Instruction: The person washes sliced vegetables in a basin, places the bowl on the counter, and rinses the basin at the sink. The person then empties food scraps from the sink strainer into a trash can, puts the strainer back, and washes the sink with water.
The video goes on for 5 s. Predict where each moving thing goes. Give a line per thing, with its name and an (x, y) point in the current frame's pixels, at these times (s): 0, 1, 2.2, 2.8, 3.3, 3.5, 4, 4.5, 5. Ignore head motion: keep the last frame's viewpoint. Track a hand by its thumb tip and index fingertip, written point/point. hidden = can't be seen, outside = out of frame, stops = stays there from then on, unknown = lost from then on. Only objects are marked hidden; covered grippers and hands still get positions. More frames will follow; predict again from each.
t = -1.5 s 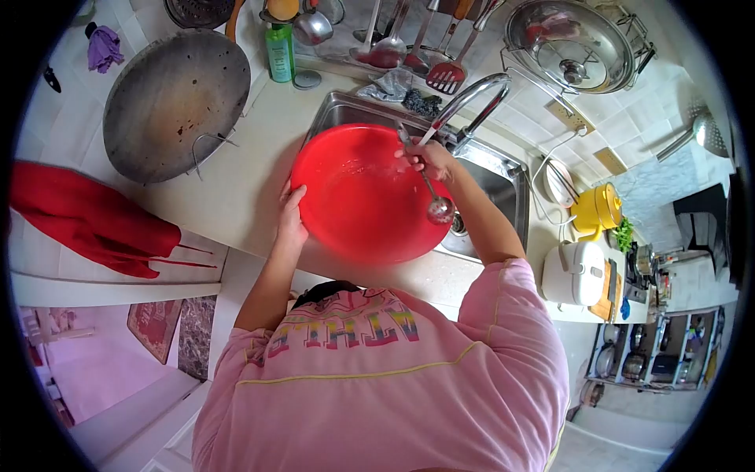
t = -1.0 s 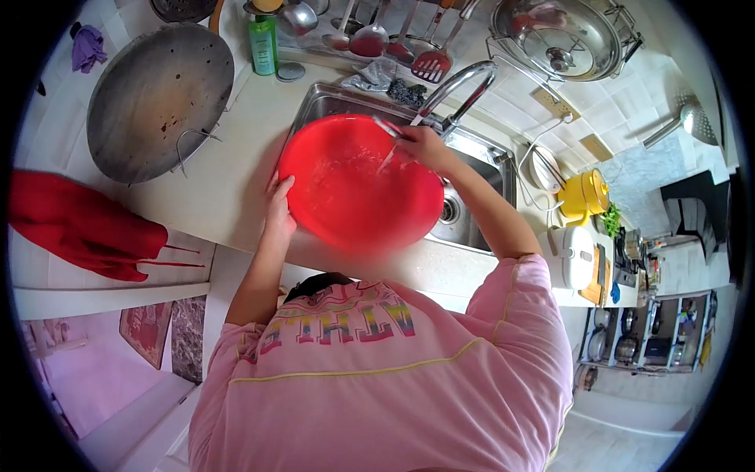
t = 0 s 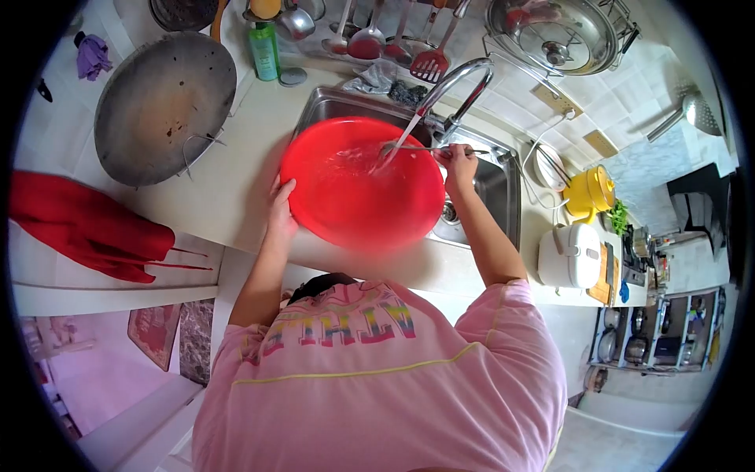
red plastic basin: (362, 183) (367, 177) (362, 183) (360, 190) (360, 193) (425, 180) (493, 185) (455, 167) (486, 171)
steel ladle: (422, 149) (463, 143) (418, 15) (408, 29) stops
left hand: (293, 180)/(293, 167) (295, 189)/(296, 172) (291, 190)/(290, 172) (289, 193)/(289, 173) (290, 179)/(292, 167) (315, 168)/(320, 166) (350, 180)/(355, 180) (375, 179)/(389, 185) (387, 183)/(387, 182)
right hand: (454, 144)/(453, 147) (427, 117)/(426, 113) outside outside (420, 234)/(414, 226) (466, 239)/(462, 229) (476, 238)/(494, 233) (445, 237)/(476, 229) (483, 241)/(522, 239)

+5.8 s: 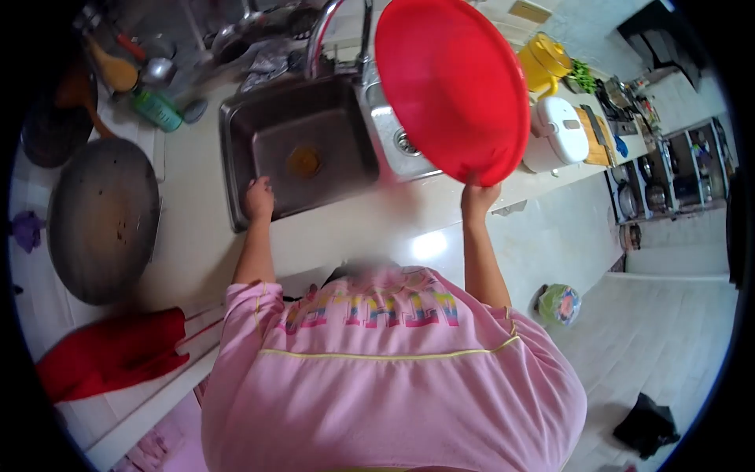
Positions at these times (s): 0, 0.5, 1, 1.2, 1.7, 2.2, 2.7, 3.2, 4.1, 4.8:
red plastic basin: (452, 90) (457, 106) (384, 168) (361, 195) (332, 177) (266, 167) (275, 181) (275, 232) (639, 276) (639, 262)
left hand: (268, 189)/(265, 181) (275, 184)/(269, 172) (276, 184)/(273, 173) (278, 179)/(272, 169) (226, 178)/(239, 167) (191, 193)/(201, 178) (205, 198)/(214, 186) (246, 262)/(212, 230) (617, 287)/(620, 290) (645, 227)/(649, 227)
right hand: (471, 166)/(501, 152) (473, 191)/(512, 178) (458, 240)/(455, 227) (440, 246)/(425, 235) (406, 215)/(395, 200) (397, 228)/(416, 198) (452, 325)/(477, 313) (495, 317)/(513, 303) (621, 329)/(616, 320) (634, 281)/(631, 280)

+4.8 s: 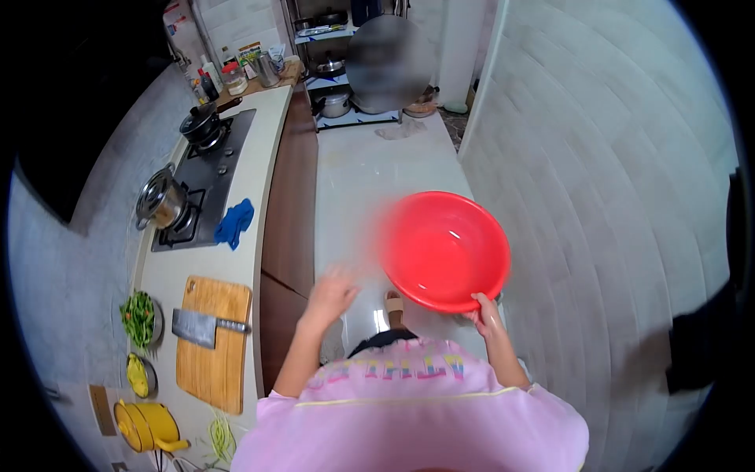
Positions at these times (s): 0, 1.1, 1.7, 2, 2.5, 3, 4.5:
red plastic basin: (444, 251) (367, 100) (354, 92) (356, 93) hidden hidden hidden
left hand: (356, 291)/(360, 274) (318, 79)/(317, 77) (326, 81)/(322, 82) (327, 77)/(323, 79) (347, 81)/(340, 82) (456, 146)/(456, 150) outside
right hand: (474, 296)/(471, 289) (378, 108)/(376, 111) (359, 90)/(360, 91) (361, 91)/(360, 94) (344, 115)/(345, 115) (357, 155)/(355, 154) outside

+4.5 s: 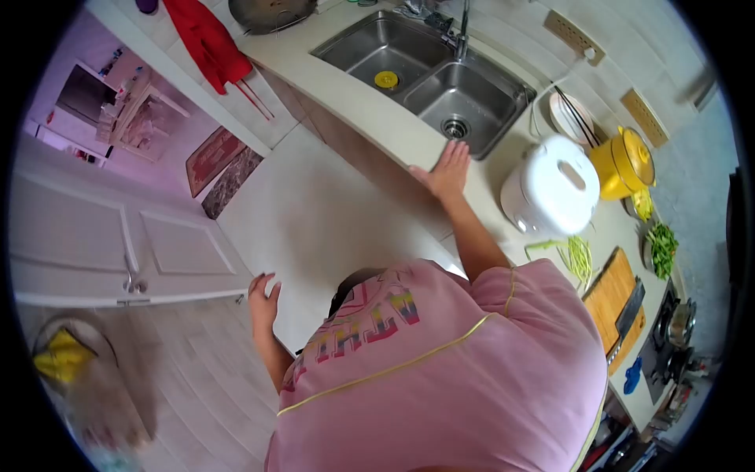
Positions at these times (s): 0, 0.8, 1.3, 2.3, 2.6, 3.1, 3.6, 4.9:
yellow drain cover: (386, 79) (386, 79) (386, 79) (386, 79) (386, 79) (381, 78) (393, 61) (328, 19)
left hand: (274, 286)/(269, 277) (194, 135)/(195, 131) (208, 106)/(210, 101) (225, 80)/(227, 76) (284, 39)/(288, 36) (332, 40)/(333, 40) stops
right hand: (415, 168)/(456, 141) (348, 79)/(353, 64) (346, 52)/(350, 41) (331, 28)/(343, 22) (398, 84)/(398, 90) (388, 77)/(395, 82) (393, 73)/(395, 70) (392, 46)/(410, 50)

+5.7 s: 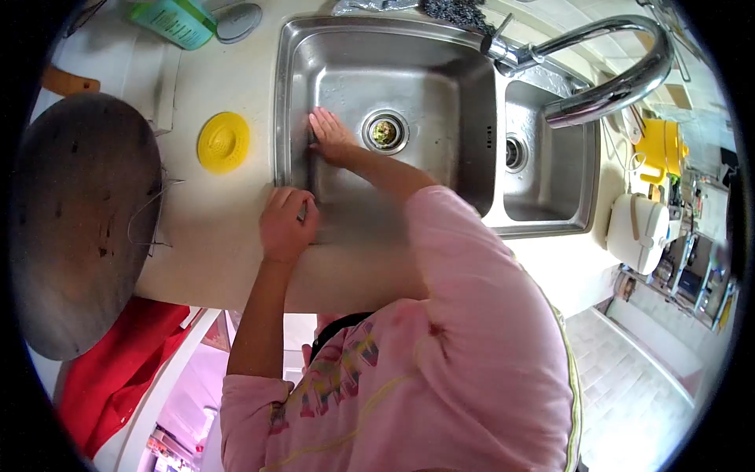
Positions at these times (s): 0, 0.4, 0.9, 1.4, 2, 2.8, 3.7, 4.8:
metal sink strainer basket: (385, 132) (385, 132) (385, 132) (383, 133) (382, 133) (382, 133) (447, 113) (555, 383)
left hand: (309, 200)/(309, 199) (307, 199)/(306, 198) (309, 197)/(307, 193) (308, 198)/(307, 197) (309, 196)/(307, 197) (307, 198)/(304, 197) (310, 208)/(308, 207) (554, 349)/(554, 343)
right hand: (316, 141)/(314, 115) (404, 146)/(418, 122) (396, 131)/(414, 113) (389, 125)/(395, 126) (391, 153)/(384, 133) (386, 147)/(381, 137) (462, 147)/(455, 134) (546, 387)/(546, 386)

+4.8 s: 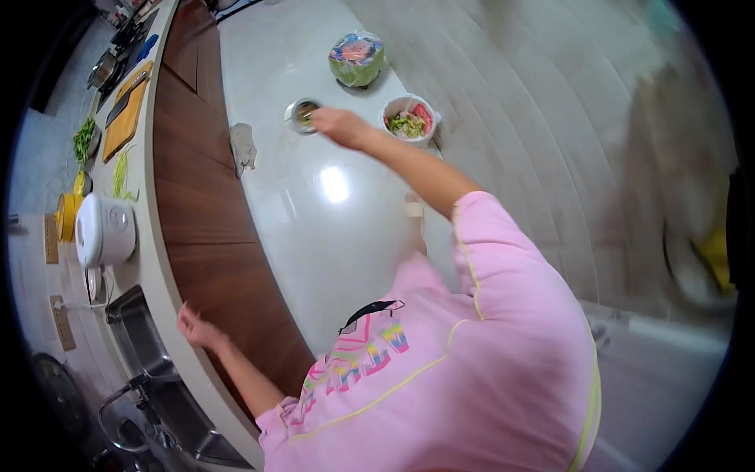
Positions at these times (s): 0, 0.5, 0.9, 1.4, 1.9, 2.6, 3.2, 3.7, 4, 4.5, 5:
metal sink strainer basket: (304, 116) (409, 92) (396, 126) (393, 136) (396, 126) (392, 137) (405, 117) (407, 121) (410, 111) (406, 123) (404, 110)
left hand: (192, 306)/(193, 300) (375, 161)/(375, 162) (396, 130)/(395, 133) (398, 125)/(399, 124) (398, 122)/(399, 123) (399, 132)/(398, 130) (399, 126)/(399, 129) (404, 127)/(402, 132) (403, 126)/(402, 129) (400, 125)/(399, 130) (392, 111)/(404, 114)
right hand: (321, 126)/(321, 126) (413, 96)/(416, 95) (414, 115)/(412, 117) (403, 129)/(402, 132) (405, 122)/(402, 126) (401, 129)/(402, 135) (415, 114)/(412, 118) (415, 118)/(412, 122) (416, 108)/(417, 113) (410, 115)/(411, 123) (407, 117)/(405, 113)

